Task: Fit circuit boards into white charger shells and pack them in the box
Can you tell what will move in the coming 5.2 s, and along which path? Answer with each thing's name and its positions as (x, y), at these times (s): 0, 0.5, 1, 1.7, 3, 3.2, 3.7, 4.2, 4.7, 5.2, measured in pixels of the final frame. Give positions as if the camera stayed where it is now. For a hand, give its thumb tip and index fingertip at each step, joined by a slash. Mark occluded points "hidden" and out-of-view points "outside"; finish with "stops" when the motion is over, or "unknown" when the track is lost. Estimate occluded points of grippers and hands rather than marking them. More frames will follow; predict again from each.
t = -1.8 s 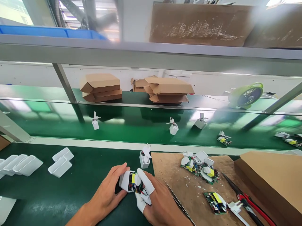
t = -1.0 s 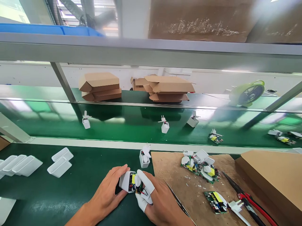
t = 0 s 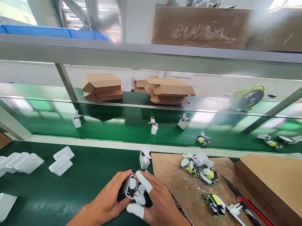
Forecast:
white charger shell: (131, 187) (127, 188) (131, 190) (128, 187) (127, 180) (130, 179) (128, 190) (129, 188) (129, 163) (136, 161)
circuit board with plug cap: (134, 186) (126, 185) (129, 187) (129, 181) (129, 176) (132, 175) (131, 168) (131, 162) (130, 157) (137, 157)
circuit board with plug cap: (203, 140) (203, 140) (203, 140) (203, 140) (203, 140) (203, 140) (203, 140) (203, 140) (203, 140) (137, 132)
left hand: (127, 196)/(132, 172) (124, 193)/(127, 177) (125, 181)/(127, 175) (128, 161)/(126, 176) (123, 209)/(112, 165) (115, 194)/(109, 161) (130, 196)/(122, 173) (130, 194)/(123, 171) (128, 171)/(130, 157) (89, 155)/(92, 142)
right hand: (136, 199)/(136, 174) (136, 192)/(129, 179) (143, 199)/(132, 190) (139, 195)/(130, 189) (136, 189)/(129, 178) (143, 188)/(130, 175) (137, 181)/(131, 182) (137, 179)/(128, 181) (159, 166)/(158, 154) (154, 142)/(142, 135)

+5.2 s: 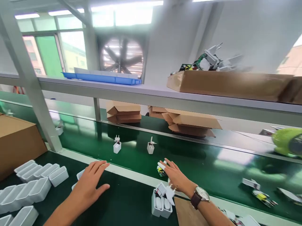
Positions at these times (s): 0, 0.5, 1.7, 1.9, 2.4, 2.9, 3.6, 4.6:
white charger shell: (75, 186) (92, 198) outside outside outside outside outside outside
circuit board with plug cap: (162, 170) (200, 207) outside outside outside outside outside outside
left hand: (105, 184)/(111, 169) (98, 199)/(92, 207) outside/(145, 210) outside/(146, 207) outside/(149, 212) outside/(148, 209) outside/(155, 222) outside/(146, 204)
right hand: (173, 182)/(160, 169) (199, 214)/(189, 193) outside/(165, 219) outside outside outside/(161, 225) outside outside

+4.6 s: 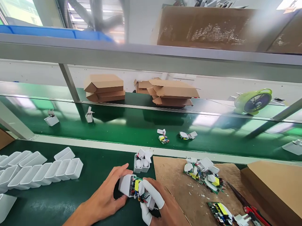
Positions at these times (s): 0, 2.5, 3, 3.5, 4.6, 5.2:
white charger shell: (126, 185) hidden hidden (134, 196) (137, 186) (132, 188)
circuit board with plug cap: (137, 188) hidden hidden (134, 198) (137, 182) (132, 185)
circuit board with plug cap: (163, 138) (134, 131) (164, 152) (220, 190) (221, 186) (221, 186)
right hand: (152, 202)/(142, 180) (138, 136)/(134, 134) unknown

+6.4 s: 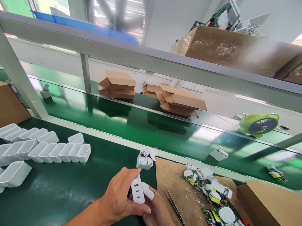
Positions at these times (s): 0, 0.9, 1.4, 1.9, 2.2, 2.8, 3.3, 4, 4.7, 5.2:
white charger shell: (138, 190) (137, 159) stops
white charger shell: (84, 153) (84, 153) (104, 167) (128, 186) (129, 184) (126, 195) (130, 181) (130, 182) (132, 183) (137, 180)
circuit board with plug cap: (190, 177) (190, 177) (198, 180) (146, 195) (146, 185) (149, 175) (141, 183) (141, 184) (140, 184) (136, 179)
left hand: (149, 213)/(141, 170) (128, 166)/(131, 148) unknown
right hand: (145, 185)/(132, 186) (165, 169)/(164, 155) (203, 182)/(194, 176) (150, 209)/(145, 189) (154, 198)/(148, 176) (156, 187)/(156, 170) (149, 197)/(148, 175) (148, 197)/(147, 172) (145, 194)/(142, 172) (146, 189)/(139, 176)

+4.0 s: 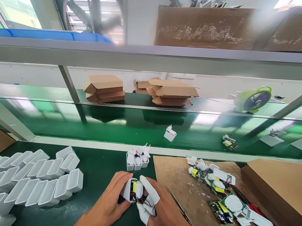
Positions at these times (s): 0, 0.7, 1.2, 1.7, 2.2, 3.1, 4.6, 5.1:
white charger shell: (127, 190) (128, 190) (132, 187) (138, 190) (138, 189) (140, 184) (124, 163) (124, 163)
circuit board with plug cap: (137, 190) (136, 190) (133, 185) (138, 185) (139, 180) (141, 180) (124, 160) (124, 160)
white charger shell: (75, 180) (75, 180) (75, 180) (75, 180) (75, 180) (75, 180) (75, 180) (90, 179)
circuit board with plug cap: (230, 143) (230, 143) (230, 143) (230, 143) (230, 143) (230, 143) (176, 140) (156, 225)
left hand: (129, 196)/(134, 176) (130, 197)/(135, 177) (130, 194)/(135, 181) (131, 179)/(135, 179) (142, 181)/(146, 174) (109, 171)/(113, 175) (109, 167)/(108, 150) (93, 184)/(93, 187)
right hand: (147, 202)/(140, 176) (143, 200)/(136, 177) (144, 193)/(134, 181) (146, 200)/(138, 185) (154, 202)/(140, 193) (150, 192)/(140, 181) (172, 139)/(175, 136) (174, 209)/(151, 204)

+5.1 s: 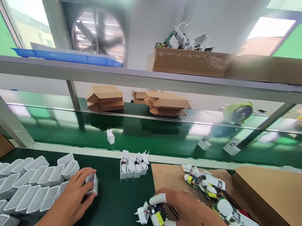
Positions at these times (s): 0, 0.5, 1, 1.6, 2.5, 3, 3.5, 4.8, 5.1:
white charger shell: (92, 184) (128, 200) (128, 196) (132, 195) (130, 195) (130, 195) (137, 199) (138, 201) (134, 195)
circuit board with plug cap: (156, 215) (143, 207) (145, 206) (141, 194) (141, 193) (141, 193) (137, 196) (137, 195) (133, 193)
left hand: (94, 191)/(93, 193) (123, 213)/(134, 193) (128, 213)/(130, 178) (130, 205)/(134, 177) (128, 204)/(132, 176) (129, 205)/(132, 178) (132, 208)/(136, 181) (137, 188)/(131, 188) (123, 178)/(119, 193)
right hand: (171, 211)/(150, 206) (153, 207)/(144, 201) (156, 217)/(141, 198) (151, 211)/(142, 189) (148, 206)/(145, 179) (149, 206)/(141, 180) (148, 206)/(141, 189) (151, 210)/(137, 198) (144, 203)/(134, 193)

